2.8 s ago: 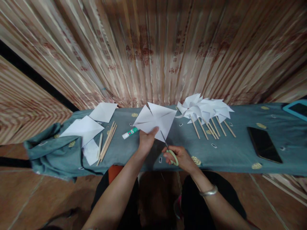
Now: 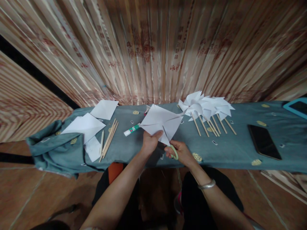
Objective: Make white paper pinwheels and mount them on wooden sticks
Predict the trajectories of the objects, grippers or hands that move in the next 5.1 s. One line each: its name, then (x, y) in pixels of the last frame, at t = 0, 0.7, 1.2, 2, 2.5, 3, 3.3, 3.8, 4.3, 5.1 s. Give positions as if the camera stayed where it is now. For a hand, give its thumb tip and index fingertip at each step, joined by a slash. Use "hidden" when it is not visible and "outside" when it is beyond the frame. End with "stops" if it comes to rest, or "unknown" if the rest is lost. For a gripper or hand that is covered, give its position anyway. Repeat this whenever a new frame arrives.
white paper square with diagonal slits: (161, 123) (162, 123) (162, 123) (153, 123) (163, 134) (162, 134) (162, 134) stops
green-handled scissors: (171, 146) (171, 145) (171, 145) (181, 151) (192, 142) (200, 142) stops
left hand: (162, 131)/(160, 130) (163, 131)/(161, 129) (163, 131)/(161, 130) (155, 129)/(151, 125) (158, 139)/(152, 129) (164, 149)/(162, 137) (163, 149)/(161, 137) (164, 150)/(161, 138) (163, 151)/(160, 138) (103, 128)/(94, 119)
right hand: (163, 150)/(168, 152) (163, 149)/(166, 151) (163, 149)/(166, 152) (175, 156)/(178, 151) (196, 142)/(198, 138) (167, 142)/(165, 134) (181, 140)/(181, 133) (175, 138)/(173, 130) (162, 133)/(161, 126) (162, 134)/(162, 127)

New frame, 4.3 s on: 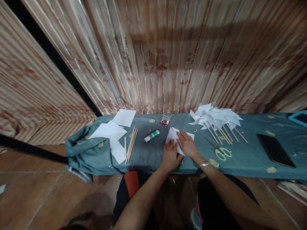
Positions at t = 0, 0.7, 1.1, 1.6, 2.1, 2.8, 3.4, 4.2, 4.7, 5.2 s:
green and white glue stick: (153, 135) (153, 135) (153, 135) (153, 135) (154, 134) (179, 134) (193, 131) (189, 133) (187, 132) (185, 132)
white glue stick cap: (147, 139) (147, 139) (147, 139) (147, 139) (156, 138) (171, 137) (166, 135) (161, 133) stops
left hand: (181, 156)/(177, 143) (131, 132)/(123, 124) (160, 136)/(159, 128) (181, 145)/(186, 142) (150, 139)/(152, 131) (175, 139)/(173, 137) (166, 135)/(168, 129) (188, 154)/(185, 145) stops
right hand: (178, 139)/(176, 133) (178, 140)/(177, 134) (177, 139)/(176, 133) (180, 141)/(176, 134) (177, 133)/(174, 129) (181, 131)/(179, 133) (194, 126)/(190, 131) (185, 135)/(185, 136) (183, 135)/(185, 136) (181, 135)/(183, 135)

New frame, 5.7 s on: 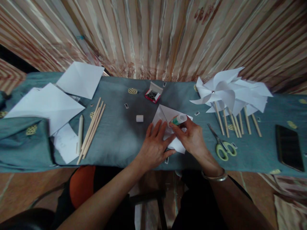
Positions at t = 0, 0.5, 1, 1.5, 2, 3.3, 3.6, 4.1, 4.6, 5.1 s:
green and white glue stick: (178, 120) (176, 122) (176, 124) (178, 125) (180, 125) (183, 123) (182, 121) (181, 119) (178, 120) (194, 114)
right hand: (171, 123)/(174, 123) (169, 126)/(171, 125) (170, 128)/(172, 127) (172, 129)/(174, 128) (173, 129)/(175, 129) (175, 126)/(178, 125) (175, 126)/(177, 124) (174, 124)/(176, 123) (171, 124)/(174, 124) (191, 113)/(188, 115)

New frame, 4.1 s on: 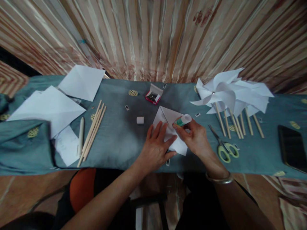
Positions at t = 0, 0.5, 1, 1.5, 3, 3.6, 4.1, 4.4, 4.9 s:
white paper square with diagonal slits: (171, 129) (171, 129) (171, 129) (171, 129) (171, 129) (171, 129) (171, 130) (170, 130) (172, 136)
green and white glue stick: (182, 121) (178, 121) (194, 116) (172, 120) (159, 127) (129, 116) stops
white glue stick cap: (140, 120) (140, 120) (140, 120) (139, 119) (145, 128) (116, 123) (117, 125) stops
left hand: (178, 154)/(176, 137) (177, 154)/(176, 136) (177, 154)/(176, 137) (138, 124)/(140, 114) (148, 132)/(149, 124) (122, 121)/(122, 117) (171, 156)/(174, 145) (173, 150)/(172, 148) (167, 155)/(169, 156)
right hand: (175, 125)/(177, 125) (171, 125)/(174, 125) (192, 114)/(188, 116) (177, 114)/(171, 115) (163, 126)/(162, 124) (186, 125)/(182, 123) (189, 139)/(179, 133) (189, 140)/(179, 134) (175, 149)/(175, 148)

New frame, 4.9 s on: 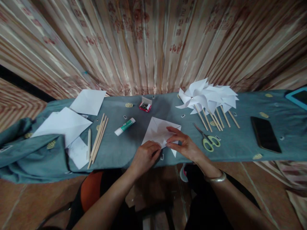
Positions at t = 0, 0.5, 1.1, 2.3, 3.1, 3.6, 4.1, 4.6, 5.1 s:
left hand: (160, 151)/(163, 151) (162, 147)/(162, 150) (162, 147)/(162, 150) (162, 146)/(164, 145) (162, 147)/(163, 147) (162, 148)/(162, 147) (149, 140)/(153, 138) (162, 154)/(163, 149) (157, 149)/(159, 151)
right hand: (167, 145)/(167, 144) (162, 145)/(162, 144) (166, 142)/(166, 143) (166, 140)/(166, 142) (166, 143)/(159, 138) (165, 144)/(158, 138) (175, 132)/(171, 124) (173, 140)/(166, 137) (179, 146)/(169, 140)

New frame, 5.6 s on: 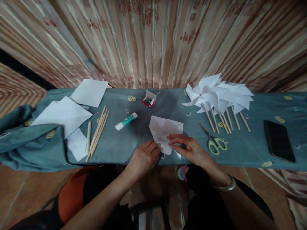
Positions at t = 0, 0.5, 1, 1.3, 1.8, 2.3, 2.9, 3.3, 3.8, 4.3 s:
left hand: (159, 153)/(161, 153) (157, 150)/(160, 149) (162, 154)/(168, 147) (161, 152)/(167, 147) (162, 152)/(167, 148) (162, 152)/(167, 149) (162, 153)/(167, 150) (165, 153)/(166, 152) (163, 150)/(166, 148) (151, 140)/(155, 140)
right hand: (173, 146)/(169, 146) (175, 150)/(172, 147) (168, 139)/(167, 140) (167, 138)/(166, 140) (168, 138)/(166, 138) (167, 139)/(165, 138) (169, 142)/(161, 137) (166, 145)/(158, 137) (176, 136)/(169, 126) (183, 137)/(180, 131)

